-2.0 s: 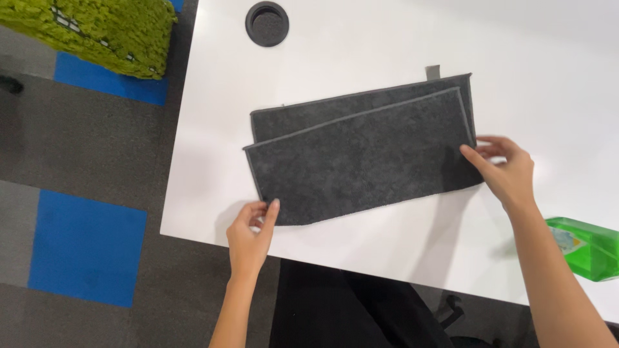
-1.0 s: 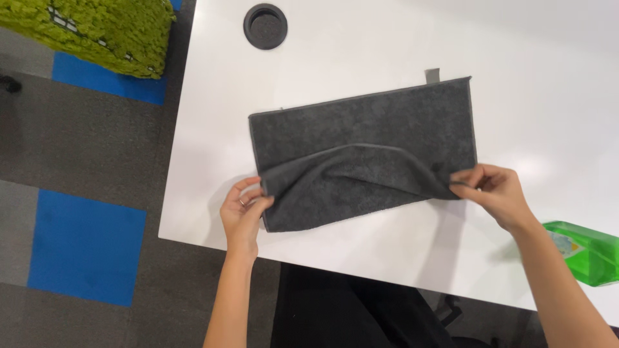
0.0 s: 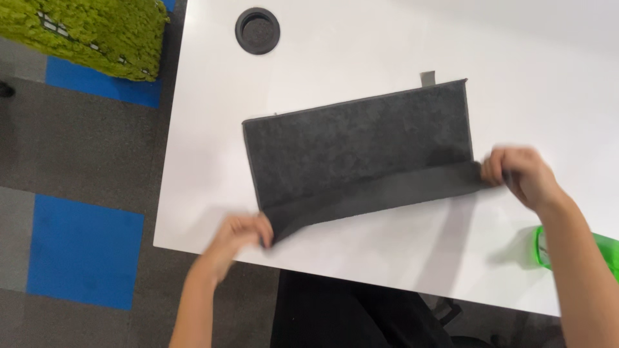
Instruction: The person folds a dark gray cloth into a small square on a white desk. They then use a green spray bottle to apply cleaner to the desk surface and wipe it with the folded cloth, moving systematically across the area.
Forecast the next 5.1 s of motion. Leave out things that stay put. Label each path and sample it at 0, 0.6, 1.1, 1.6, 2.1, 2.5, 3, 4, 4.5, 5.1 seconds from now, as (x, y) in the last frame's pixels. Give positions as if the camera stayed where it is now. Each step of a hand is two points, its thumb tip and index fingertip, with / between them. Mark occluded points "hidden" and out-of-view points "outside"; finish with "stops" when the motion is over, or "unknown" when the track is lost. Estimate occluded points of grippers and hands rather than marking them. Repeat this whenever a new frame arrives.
dark gray cloth: (363, 159) (367, 187) (377, 168) (382, 143) (362, 165) (368, 165) (370, 166) (413, 167) stops
left hand: (259, 240)/(265, 245) (280, 236)/(264, 229) (260, 207)/(263, 212) (231, 191)/(230, 191) (273, 216)/(255, 206) (264, 223)/(245, 212) (268, 204)/(263, 211) (480, 218)/(474, 188) (372, 146)/(365, 123) (363, 121)/(356, 118)
right hand: (497, 164)/(499, 176) (472, 187)/(485, 184) (530, 174)/(532, 154) (561, 183)/(569, 171) (360, 225)/(366, 224) (335, 216)/(342, 222) (332, 205)/(336, 212) (461, 161)/(463, 150) (434, 175)/(460, 150) (400, 212)/(394, 195)

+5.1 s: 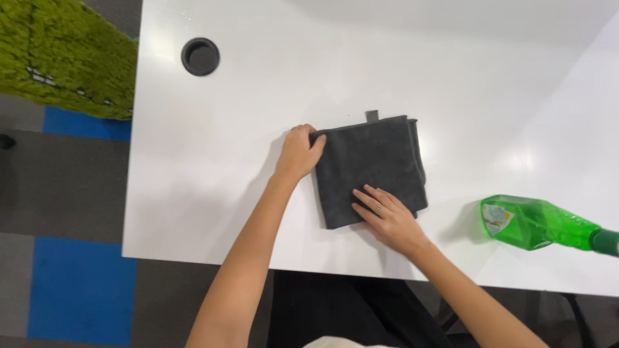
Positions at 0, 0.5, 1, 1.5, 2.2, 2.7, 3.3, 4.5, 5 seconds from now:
dark gray cloth: (369, 172) (345, 147) (334, 131) (330, 111) (313, 61) (291, 160) (275, 40) (243, 61) (243, 25)
left hand: (322, 136)/(315, 133) (260, 94)/(267, 92) (174, 97)/(176, 87) (185, 81)/(195, 97) (181, 85)/(187, 98) (180, 81)/(184, 92) (184, 86)/(190, 99) stops
right hand: (362, 218)/(354, 202) (402, 132)/(402, 126) (292, 131)/(312, 93) (292, 96)/(298, 71) (278, 46)/(289, 19) (258, 160)/(263, 132) (246, 19)/outside (205, 61)/(209, 29) (203, 20)/outside

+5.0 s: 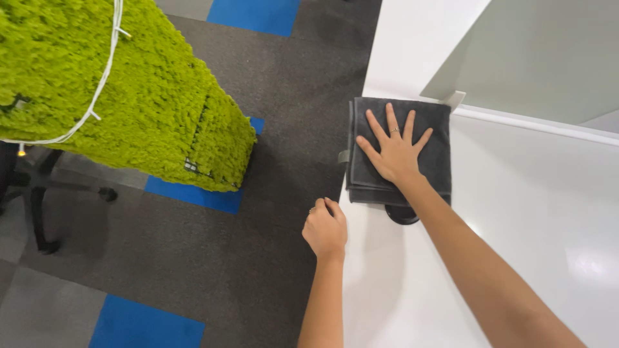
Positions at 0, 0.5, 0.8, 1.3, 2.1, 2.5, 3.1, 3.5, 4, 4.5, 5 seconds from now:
dark gray cloth: (399, 151) (403, 144) (394, 143) (391, 135) (366, 242) (386, 193) (373, 176) (386, 182) (399, 180) stops
left hand: (326, 199)/(327, 208) (409, 148)/(398, 124) (428, 137)/(415, 106) (412, 129)/(413, 105) (396, 232)/(376, 201) (419, 179)/(404, 150) (400, 158)/(389, 133) (429, 164)/(409, 135) (601, 222)/(587, 194) outside/(606, 211) (604, 244)/(596, 221)
right hand: (359, 143)/(369, 114) (517, 194)/(524, 180) (543, 171)/(554, 155) (537, 226)/(559, 198) (479, 249)/(488, 225) (479, 222)/(489, 198) outside outside outside outside outside

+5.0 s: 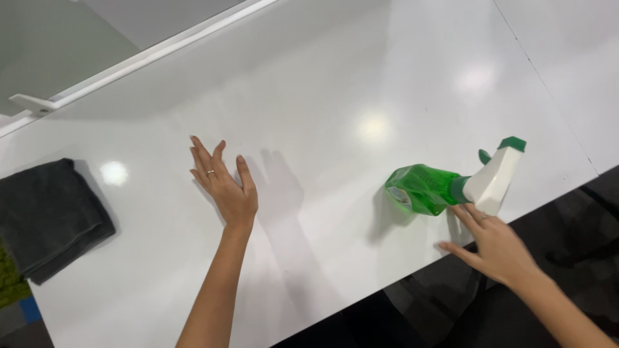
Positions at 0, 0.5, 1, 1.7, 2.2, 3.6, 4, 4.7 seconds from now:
dark gray cloth: (50, 218) (50, 218) (50, 218) (87, 242) (91, 253) (82, 250) (71, 196) (74, 247)
green spray bottle: (451, 189) (456, 192) (353, 192) (242, 205) (255, 205) (249, 200) (243, 201) (245, 194)
left hand: (238, 159)/(223, 144) (203, 206)/(184, 192) (106, 237)/(86, 224) (100, 241)/(81, 221) (106, 234)/(86, 215) (89, 236)/(73, 216) (76, 176)/(62, 158) (85, 237)/(67, 217)
right hand: (446, 246)/(457, 209) (425, 203)/(483, 145) (331, 177)/(343, 153) (215, 191)/(216, 165) (232, 193)/(241, 172) (222, 188)/(230, 166) (219, 189)/(225, 167) (219, 185)/(224, 159)

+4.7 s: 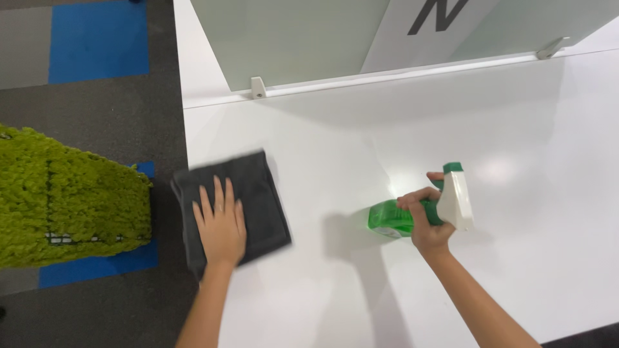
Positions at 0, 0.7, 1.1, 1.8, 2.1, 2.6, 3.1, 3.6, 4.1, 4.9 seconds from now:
dark gray cloth: (232, 213) (260, 259) (258, 251) outside (262, 310) (264, 284) (278, 290) (376, 324) (352, 271) (305, 172)
green spray bottle: (421, 213) (432, 257) (452, 302) outside outside (427, 328) outside outside outside (471, 257)
left hand: (241, 205)/(230, 183) (282, 239)/(261, 215) (270, 236)/(260, 214) (284, 336)/(272, 312) (272, 283)/(260, 260) (274, 260)/(262, 237) (291, 266)/(278, 244) (404, 309)/(384, 283) (370, 247)/(357, 224) (323, 151)/(311, 131)
right hand: (414, 198)/(432, 178) (425, 239)/(438, 221) (445, 286)/(448, 265) (451, 345)/(452, 319) outside/(427, 323) (409, 308)/(406, 295) outside outside (467, 338)/(460, 308) (458, 246)/(458, 221)

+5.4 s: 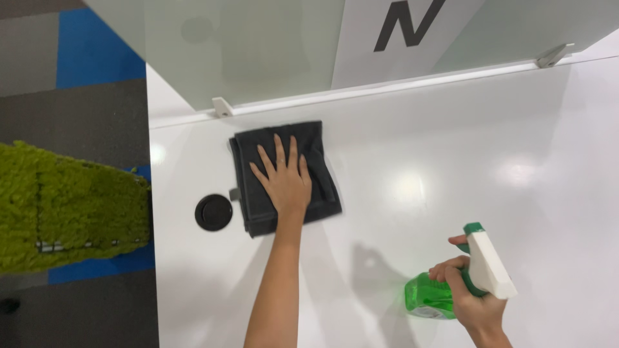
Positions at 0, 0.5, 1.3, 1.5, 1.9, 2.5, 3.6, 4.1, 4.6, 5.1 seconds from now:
dark gray cloth: (285, 178) (303, 286) (282, 177) (277, 159) (276, 148) (299, 247) (285, 191) (316, 304) (301, 225) (290, 176)
green spray bottle: (458, 284) (458, 274) (470, 250) (465, 258) (450, 280) (450, 279) (468, 290) (462, 321) (477, 310) (489, 329)
left hand: (303, 158)/(293, 137) (321, 265)/(311, 242) (300, 156)/(291, 135) (294, 138)/(285, 117) (294, 127)/(284, 106) (318, 227)/(310, 203) (301, 174)/(294, 151) (332, 284)/(323, 258) (315, 206)/(304, 183) (304, 159)/(293, 139)
right hand: (451, 266)/(454, 240) (452, 255)/(457, 230) (468, 229)/(475, 206) (457, 237)/(461, 214) (433, 261)/(424, 235) (435, 260)/(426, 235) (451, 272)/(446, 246) (443, 302)/(433, 276) (457, 293)/(450, 266) (471, 311)/(465, 283)

